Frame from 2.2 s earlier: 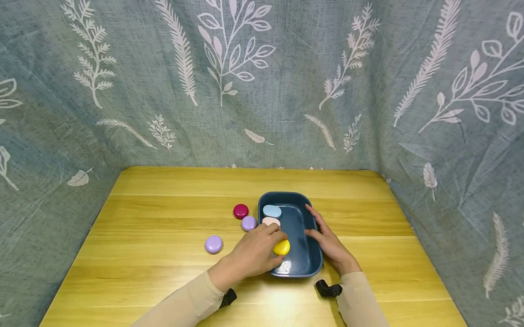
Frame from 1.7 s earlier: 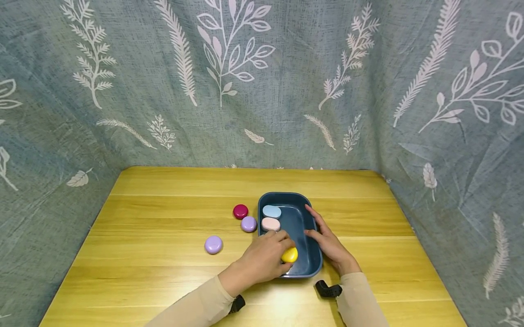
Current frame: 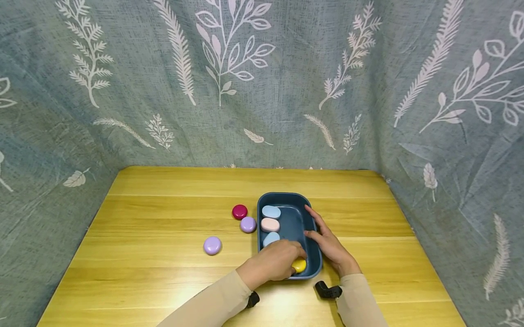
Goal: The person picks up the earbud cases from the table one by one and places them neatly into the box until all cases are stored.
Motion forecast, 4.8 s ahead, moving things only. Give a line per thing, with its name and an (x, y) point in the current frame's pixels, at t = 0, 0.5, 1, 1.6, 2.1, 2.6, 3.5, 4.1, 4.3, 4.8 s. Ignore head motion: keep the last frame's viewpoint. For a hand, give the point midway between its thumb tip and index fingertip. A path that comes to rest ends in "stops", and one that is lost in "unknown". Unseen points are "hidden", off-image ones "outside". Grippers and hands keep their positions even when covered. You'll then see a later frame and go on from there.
left hand: (306, 261) (306, 260) (305, 259) (308, 256) (292, 244) (267, 237) (230, 240) (225, 243) stops

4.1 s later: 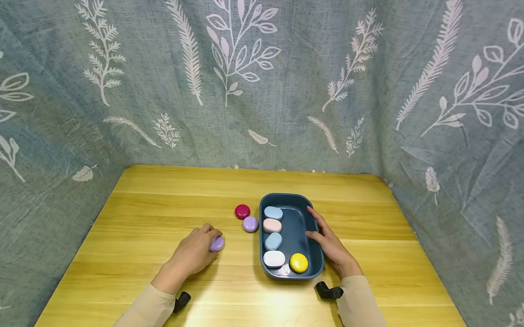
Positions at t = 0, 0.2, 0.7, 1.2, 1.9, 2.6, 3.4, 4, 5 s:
round lavender earbud case: (216, 243) (217, 243) (218, 243) (220, 242) (226, 241) (236, 240) (246, 238) (256, 241) (266, 244)
left hand: (228, 241) (228, 241) (229, 240) (231, 238) (238, 238) (246, 236) (256, 236) (265, 238) (275, 241)

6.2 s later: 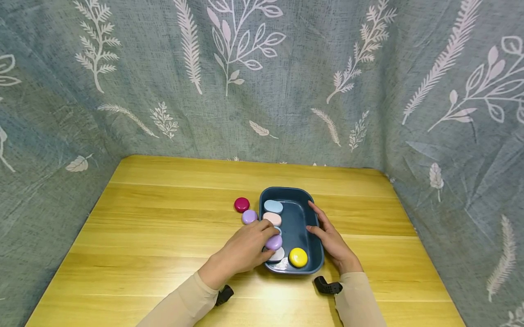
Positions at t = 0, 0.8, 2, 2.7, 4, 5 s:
round lavender earbud case: (273, 242) (279, 243) (292, 239) stops
left hand: (283, 239) (288, 240) (300, 237) stops

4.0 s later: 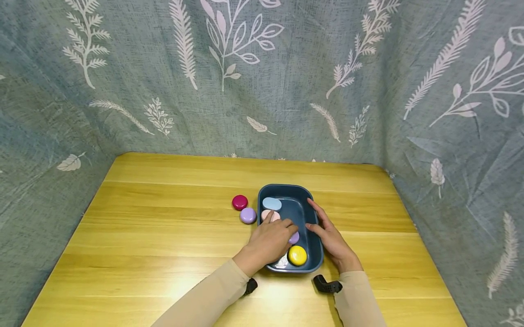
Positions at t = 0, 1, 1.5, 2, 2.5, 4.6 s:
left hand: (299, 234) (299, 234) (301, 234) (304, 229) (299, 226) (259, 217)

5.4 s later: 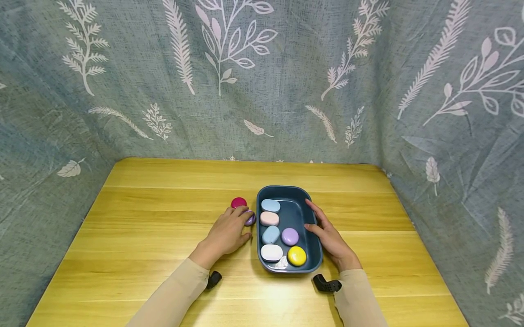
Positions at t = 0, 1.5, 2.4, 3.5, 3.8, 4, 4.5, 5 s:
round lavender earbud case: (248, 219) (247, 225) (251, 213) (273, 213) (277, 214) (280, 214) (283, 215) (286, 215)
left hand: (258, 220) (257, 222) (261, 211) (283, 212) (287, 212) (288, 213) (291, 213) (295, 213)

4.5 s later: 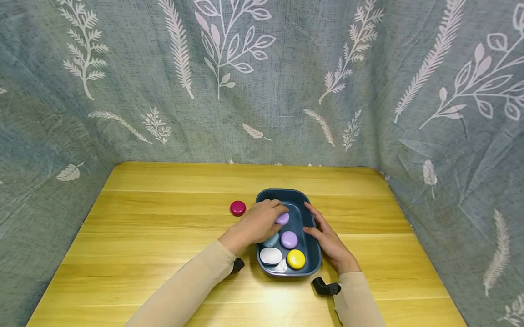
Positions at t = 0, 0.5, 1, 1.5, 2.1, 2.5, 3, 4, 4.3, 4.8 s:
left hand: (290, 216) (294, 216) (296, 216) (297, 217) (298, 218) (297, 219) (296, 220) (296, 219) (296, 216) (280, 206)

